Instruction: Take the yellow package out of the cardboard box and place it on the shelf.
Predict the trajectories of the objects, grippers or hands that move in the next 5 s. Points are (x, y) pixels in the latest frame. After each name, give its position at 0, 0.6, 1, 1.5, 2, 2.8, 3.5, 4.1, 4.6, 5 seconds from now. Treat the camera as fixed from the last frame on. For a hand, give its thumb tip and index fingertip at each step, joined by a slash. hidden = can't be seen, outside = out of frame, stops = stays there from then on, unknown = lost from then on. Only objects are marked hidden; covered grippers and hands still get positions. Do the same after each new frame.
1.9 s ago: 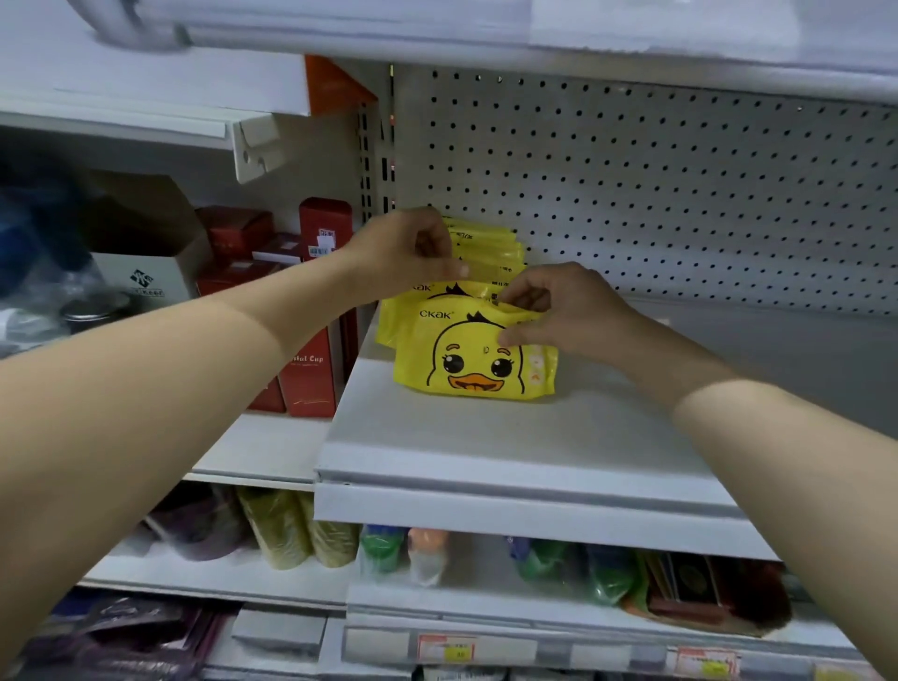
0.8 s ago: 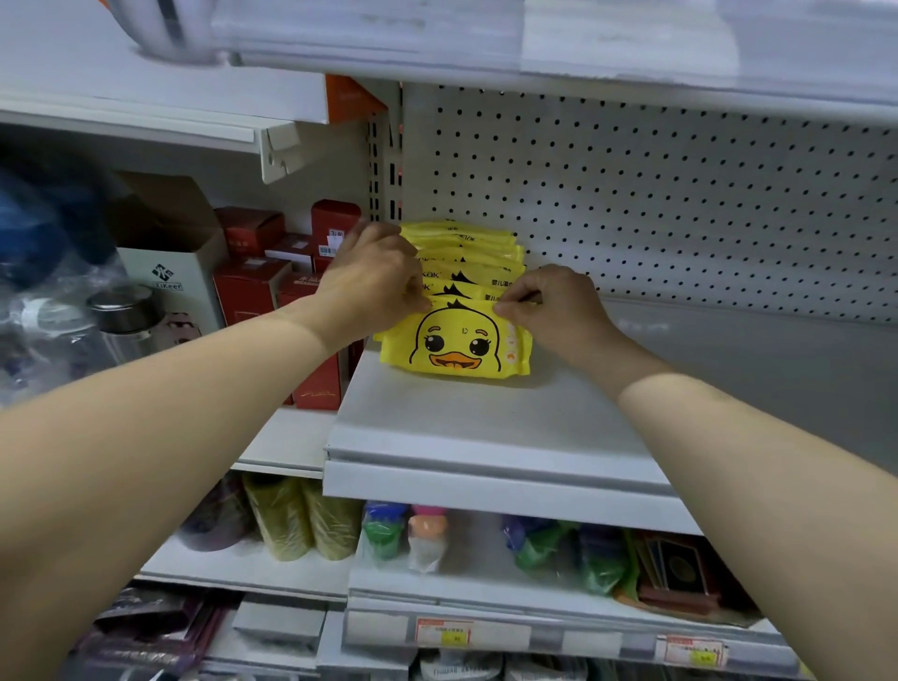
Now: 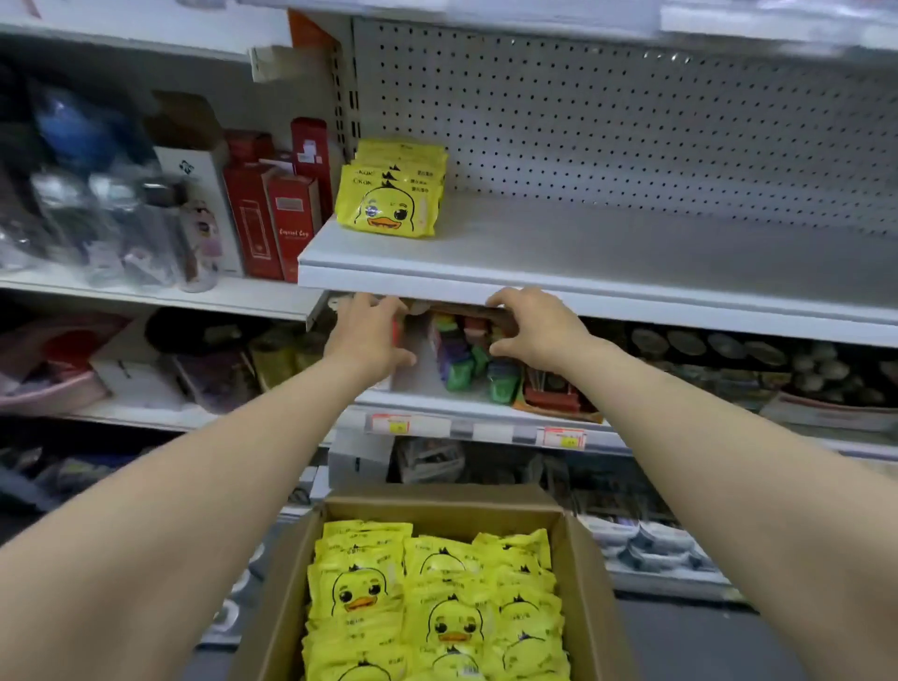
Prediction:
yellow duck wipes pack: (354, 587) (354, 587) (354, 587) (364, 570) (371, 579) (490, 333) (525, 168) (495, 171) (495, 167) hidden
yellow duck wipes pack: (452, 618) (452, 618) (452, 618) (438, 616) (460, 618) (584, 414) (601, 216) (545, 201) (528, 198) (491, 181)
left hand: (416, 358)/(402, 311) (396, 580)/(378, 534) (375, 592)/(367, 547) (365, 599)/(353, 566) (375, 589)/(352, 554) (482, 346)/(479, 324) (521, 177)/(515, 150) (490, 177)/(490, 153) (483, 171)/(493, 143) (470, 146)/(462, 120)
right hand: (490, 350)/(490, 303) (464, 568)/(463, 521) (456, 611)/(457, 573) (460, 646)/(457, 602) (472, 617)/(473, 582) (595, 424)/(617, 408) (607, 215)/(615, 206) (549, 201)/(552, 192) (534, 197)/(535, 189) (499, 185)/(502, 171)

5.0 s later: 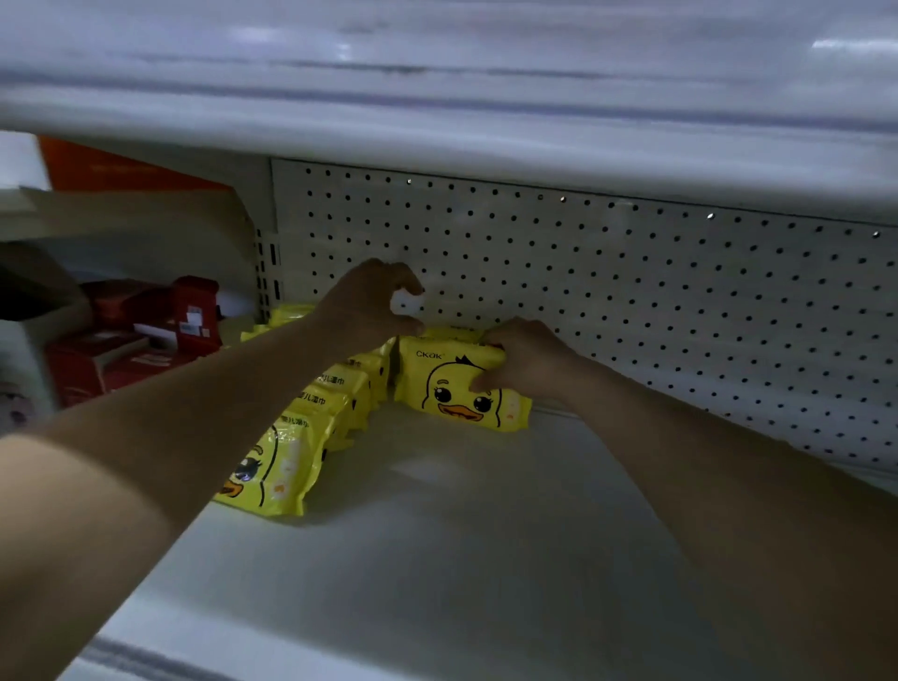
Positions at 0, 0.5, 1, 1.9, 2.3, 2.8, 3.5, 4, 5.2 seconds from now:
yellow duck wipes pack: outside outside outside outside outside outside hidden (386, 548) (429, 375)
yellow duck wipes pack: outside outside outside outside outside outside outside outside (481, 437)
left hand: (423, 331)/(417, 292) (417, 395)/(416, 336) outside outside outside outside outside (402, 537)/(412, 467) (400, 351)/(412, 295)
right hand: (469, 392)/(479, 365) (479, 417)/(494, 346) outside outside outside outside outside outside (485, 439)/(488, 389)

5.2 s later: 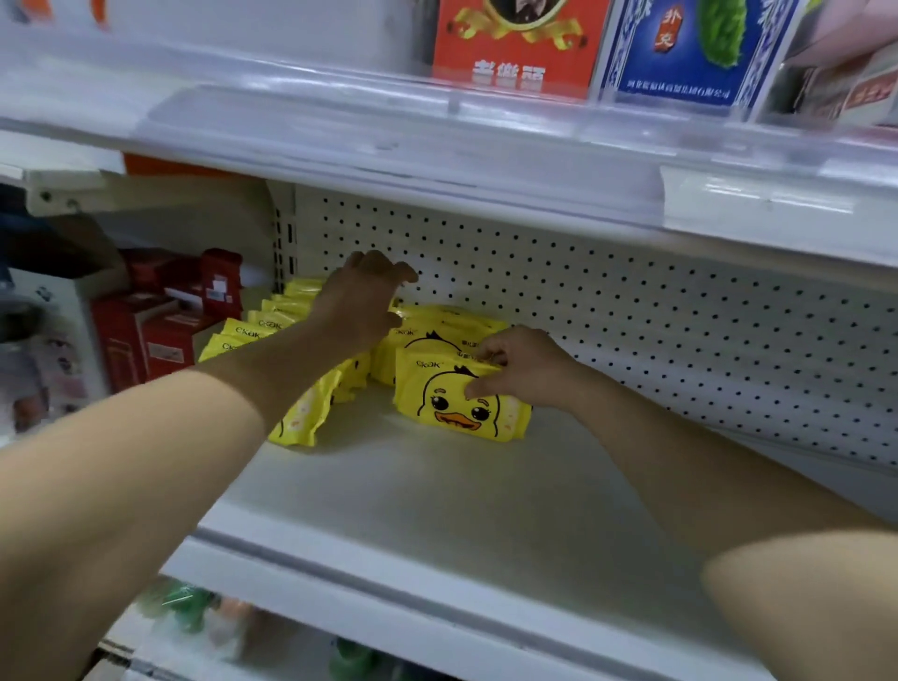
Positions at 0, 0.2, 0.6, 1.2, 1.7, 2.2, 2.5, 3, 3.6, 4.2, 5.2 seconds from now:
yellow duck wipes pack: (460, 396) (434, 369) (425, 365) (425, 365) (425, 365) (425, 365) (425, 365) (425, 365) (425, 365) (425, 365) hidden
yellow duck wipes pack: outside outside outside outside outside outside outside outside outside (372, 483) (410, 380)
yellow duck wipes pack: outside outside outside outside outside outside outside outside outside (513, 664) (482, 435)
left hand: (398, 322)/(410, 276) (356, 333)/(368, 284) (333, 378)/(350, 323) outside/(173, 595) outside outside outside outside outside (375, 495)/(385, 408) (431, 359)/(434, 313)
right hand: (463, 397)/(470, 358) (434, 371)/(448, 341) (418, 392)/(441, 338) outside/(291, 648) outside outside outside outside outside (527, 668)/(548, 658) (489, 439)/(490, 421)

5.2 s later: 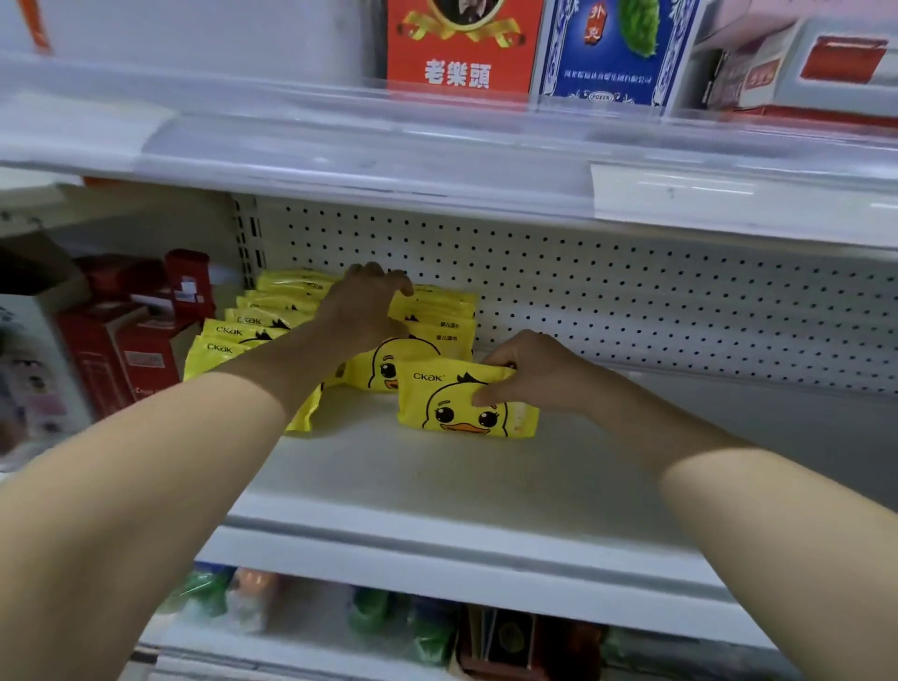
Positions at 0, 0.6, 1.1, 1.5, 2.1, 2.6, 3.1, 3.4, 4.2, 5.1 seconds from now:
yellow duck wipes pack: (466, 400) (399, 374) (388, 394) stops
left hand: (410, 337)/(408, 293) (339, 378)/(335, 323) outside/(278, 582) outside outside outside outside outside outside outside
right hand: (472, 403)/(472, 387) (418, 387)/(430, 330) outside/(370, 599) outside outside outside outside outside outside outside

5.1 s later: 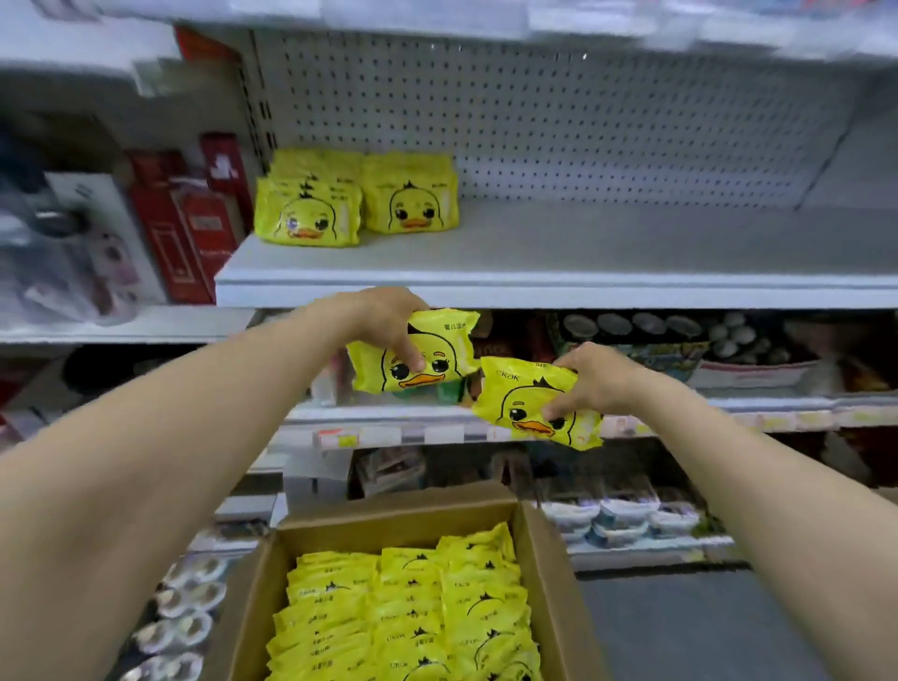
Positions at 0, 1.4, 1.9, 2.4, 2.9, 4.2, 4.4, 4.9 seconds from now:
yellow duck wipes pack: (417, 351) (412, 206) hidden hidden hidden hidden hidden hidden
yellow duck wipes pack: (539, 403) (433, 241) (411, 232) (421, 238) stops
yellow duck wipes pack: (503, 675) (503, 675) (503, 675) (503, 675) (503, 675) (505, 666) (496, 658) (502, 663)
left hand: (429, 378)/(429, 338) (409, 188)/(405, 161) (369, 211)/(349, 178) (371, 372)/(357, 325) (413, 521)/(398, 481) (424, 674)/(417, 623) outside/(414, 625) (399, 669)/(403, 642)
right hand: (546, 421)/(555, 404) (442, 229)/(440, 218) (423, 221)/(439, 185) (425, 361)/(438, 316) (460, 527)/(464, 486) (502, 631)/(502, 634) (488, 616)/(470, 609) (501, 650)/(493, 617)

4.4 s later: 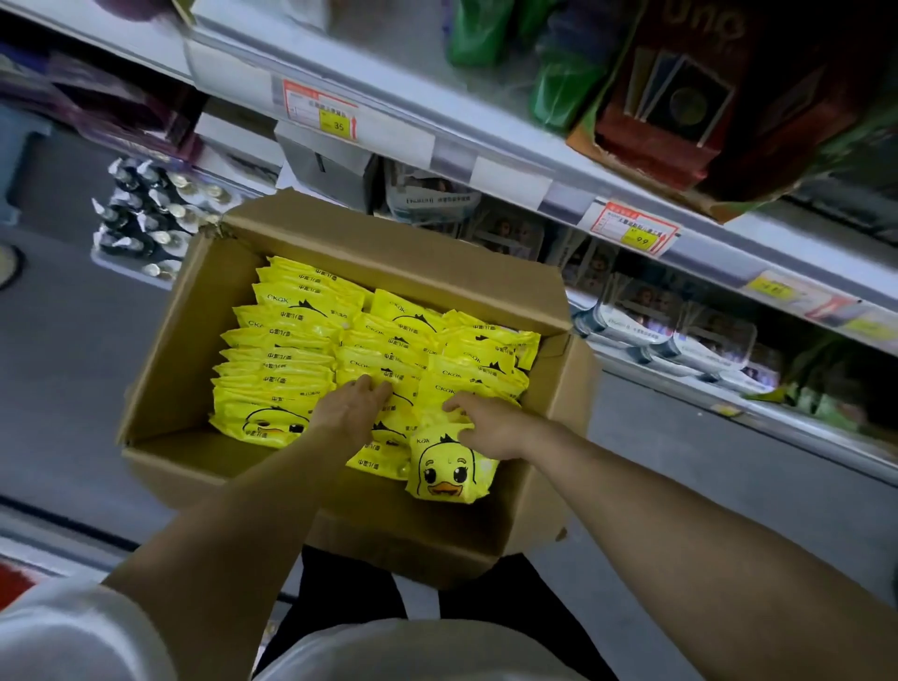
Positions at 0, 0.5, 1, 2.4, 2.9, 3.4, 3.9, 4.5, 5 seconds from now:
yellow duck wipes pack: (382, 421) (375, 427) (362, 419) hidden hidden hidden hidden hidden hidden
yellow duck wipes pack: (452, 463) (451, 482) (464, 540) hidden hidden hidden hidden hidden hidden
left hand: (366, 440)/(384, 387) (349, 425)/(365, 401) (369, 412)/(354, 338) unknown
right hand: (460, 432)/(446, 408) (452, 481)/(467, 431) (489, 508)/(459, 448) unknown

